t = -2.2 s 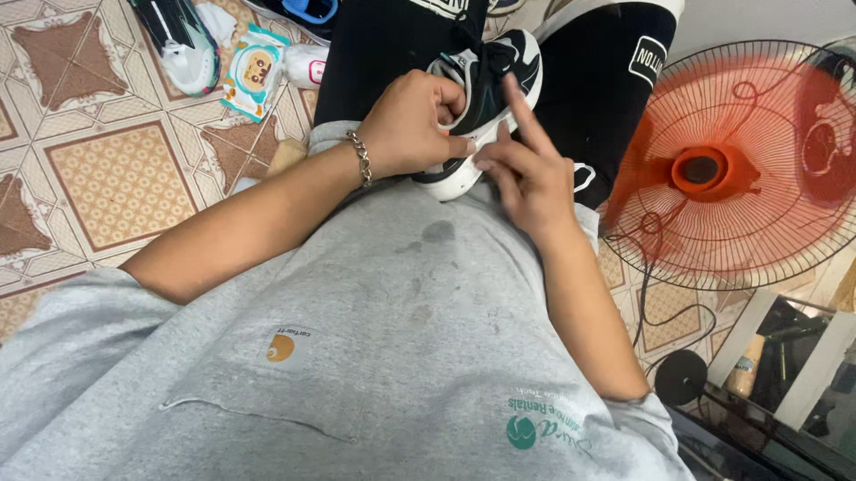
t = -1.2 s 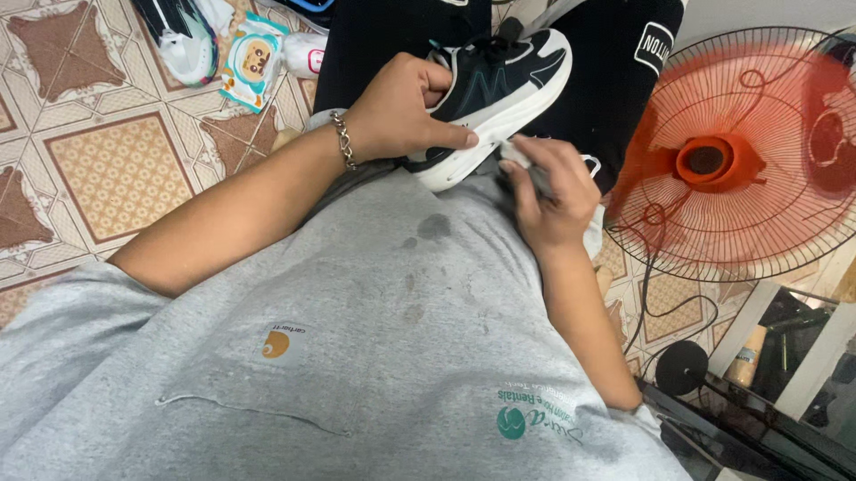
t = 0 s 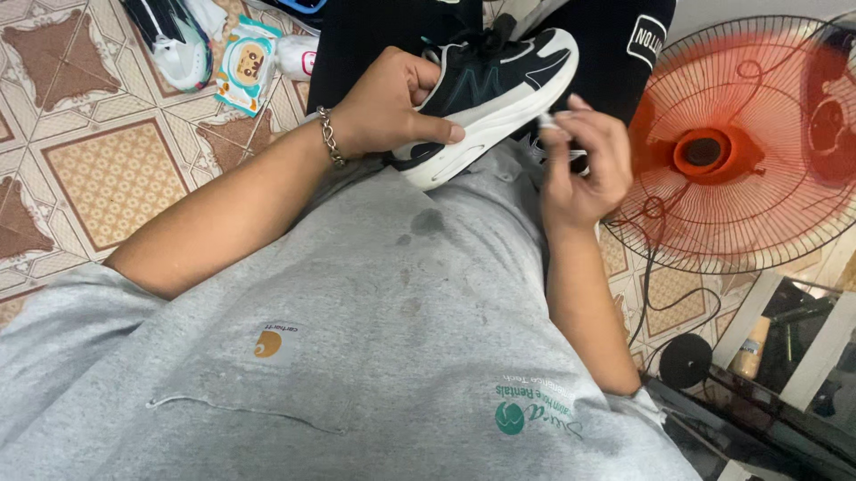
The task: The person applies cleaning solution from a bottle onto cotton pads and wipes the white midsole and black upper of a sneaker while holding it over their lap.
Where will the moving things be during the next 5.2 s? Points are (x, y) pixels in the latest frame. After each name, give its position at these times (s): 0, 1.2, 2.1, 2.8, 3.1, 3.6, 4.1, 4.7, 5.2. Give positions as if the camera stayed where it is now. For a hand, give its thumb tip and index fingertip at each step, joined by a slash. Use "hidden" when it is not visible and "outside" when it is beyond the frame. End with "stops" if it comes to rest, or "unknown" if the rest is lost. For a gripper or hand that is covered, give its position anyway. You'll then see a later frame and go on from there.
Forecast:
small white cotton pad: (546, 122) (478, 140) (482, 148) (481, 144) (471, 158) (477, 154) (473, 143) (506, 118) (483, 128)
left hand: (466, 138)/(403, 99) (469, 139)/(438, 121) (468, 139)/(429, 119) (469, 135)/(460, 118) (469, 138)/(460, 121) (469, 141)/(471, 123) (472, 138)/(464, 123) (475, 122)/(462, 120) (475, 112)/(443, 116)
right hand: (549, 120)/(557, 114) (497, 127)/(496, 130) (488, 140)/(490, 142) (486, 137)/(480, 142) (470, 151)/(470, 157) (466, 158)/(476, 163) (476, 143)/(473, 146) (500, 119)/(498, 123) (502, 112)/(502, 116)

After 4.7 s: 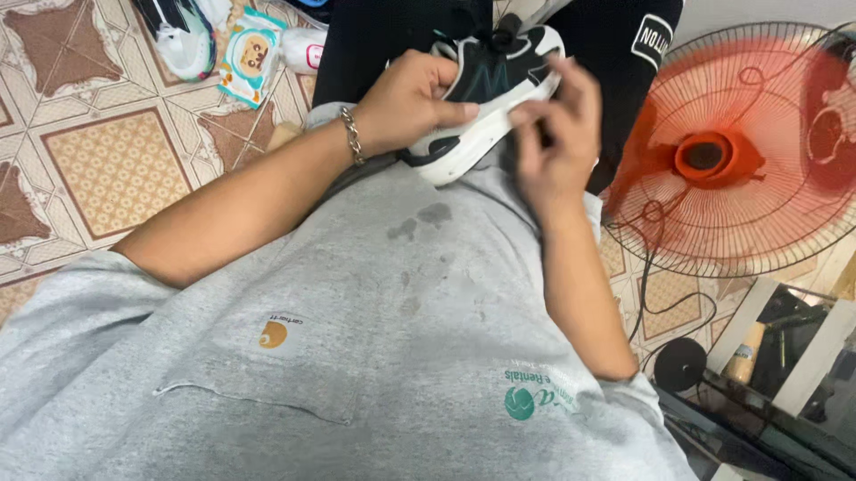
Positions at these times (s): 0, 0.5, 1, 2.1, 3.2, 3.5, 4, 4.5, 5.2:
black and white sneaker: (483, 96) (485, 97) (484, 98) (482, 99) (483, 95) (481, 95) (481, 94) (481, 95) (505, 105)
small white cotton pad: (514, 115) (489, 125) (499, 118) (509, 105) (507, 120) (515, 115) (498, 119) (510, 115) (618, 140)
left hand: (482, 119)/(468, 117) (482, 109)/(450, 112) (481, 112)/(461, 116) (486, 137)/(463, 115) (480, 132)/(489, 98) (477, 131)/(487, 97) (482, 130)/(490, 99) (480, 129)/(484, 103) (471, 136)/(418, 84)
right hand: (507, 116)/(505, 120) (509, 109)/(509, 114) (514, 106)/(514, 109) (527, 93)/(524, 96) (520, 106)/(521, 107) (516, 109)/(518, 109) (515, 108)/(517, 109) (520, 104)/(519, 108) (621, 138)/(626, 136)

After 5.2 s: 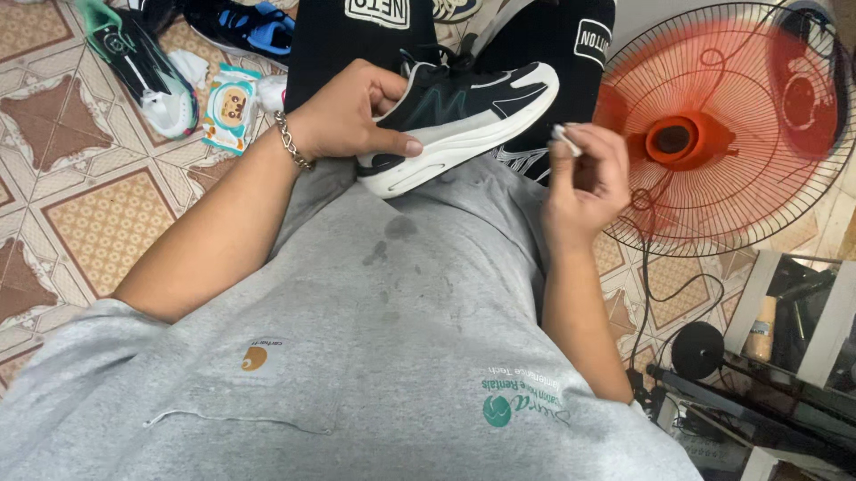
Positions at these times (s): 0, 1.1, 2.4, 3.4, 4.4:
small white cotton pad: (564, 138) (525, 118) (512, 128) (511, 134) (506, 139)
left hand: (428, 153)/(371, 112) (454, 144)/(387, 135) (455, 145)/(388, 139) (452, 142)/(382, 134) (454, 142)/(383, 131)
right hand: (567, 135)/(572, 132) (520, 124)/(519, 127) (508, 128)/(504, 130) (514, 128)/(513, 128) (521, 128)/(514, 134)

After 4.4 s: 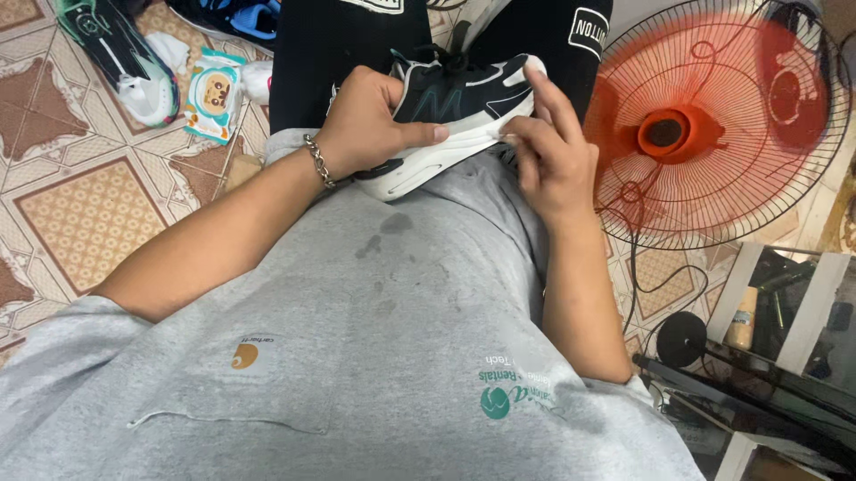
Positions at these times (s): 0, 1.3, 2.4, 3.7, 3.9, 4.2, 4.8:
small white cotton pad: (503, 132) (520, 113) (532, 99) (539, 100) (528, 104) (526, 106) (521, 113)
left hand: (448, 135)/(375, 122) (446, 133)/(376, 126) (443, 132)/(398, 139) (442, 131)/(384, 129) (441, 130)/(400, 134) (441, 131)/(395, 132) (440, 130)/(391, 133)
right hand: (517, 121)/(511, 127) (529, 100)/(524, 109) (532, 96)/(526, 108) (537, 95)/(532, 103) (533, 98)/(528, 106) (533, 95)/(529, 107) (525, 102)/(520, 110)

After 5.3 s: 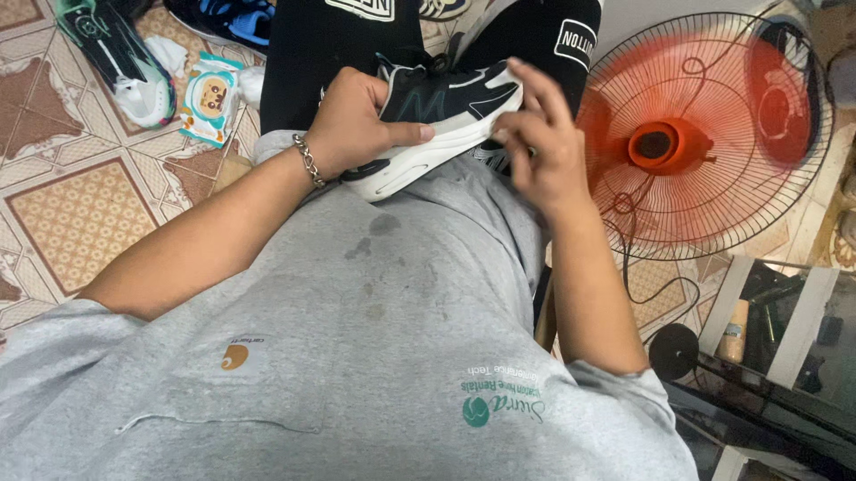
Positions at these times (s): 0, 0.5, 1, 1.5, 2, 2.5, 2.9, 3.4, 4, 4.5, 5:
black and white sneaker: (432, 119) (438, 119) (435, 120) (434, 119) (434, 117) (436, 119) (456, 130) (439, 115) stops
small white cotton pad: (496, 132) (512, 123) (484, 146) (491, 141) (505, 129) (571, 105) (622, 140) (605, 139) (559, 130) (546, 128) (538, 129)
left hand: (435, 132)/(363, 121) (438, 136)/(367, 125) (438, 136)/(373, 131) (439, 137)/(370, 128) (437, 137)/(364, 122) (422, 137)/(403, 129) (429, 139)/(399, 124) (429, 119)/(412, 64) (467, 179)/(489, 95) (465, 171)/(484, 97) (464, 169)/(481, 100)
right hand: (512, 117)/(504, 123) (514, 119)/(506, 125) (500, 132)/(495, 137) (501, 136)/(492, 140) (504, 129)/(497, 135) (570, 106)/(564, 108) (622, 143)/(614, 130) (605, 151)/(610, 138) (562, 129)/(572, 120) (549, 122)/(544, 125) (541, 125)/(536, 132)

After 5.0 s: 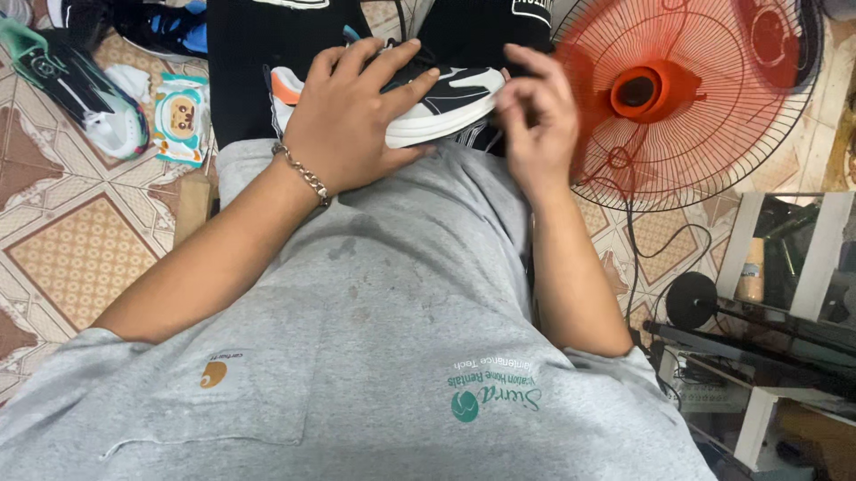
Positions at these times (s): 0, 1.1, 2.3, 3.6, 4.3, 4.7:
small white cotton pad: (500, 96) (477, 114) (450, 133) (508, 76) (482, 97) (506, 81)
right hand: (502, 91)/(498, 100) (494, 99)/(490, 107) (479, 114)/(473, 121) (503, 76)/(501, 85) (493, 87)/(492, 96) (497, 80)/(497, 89)

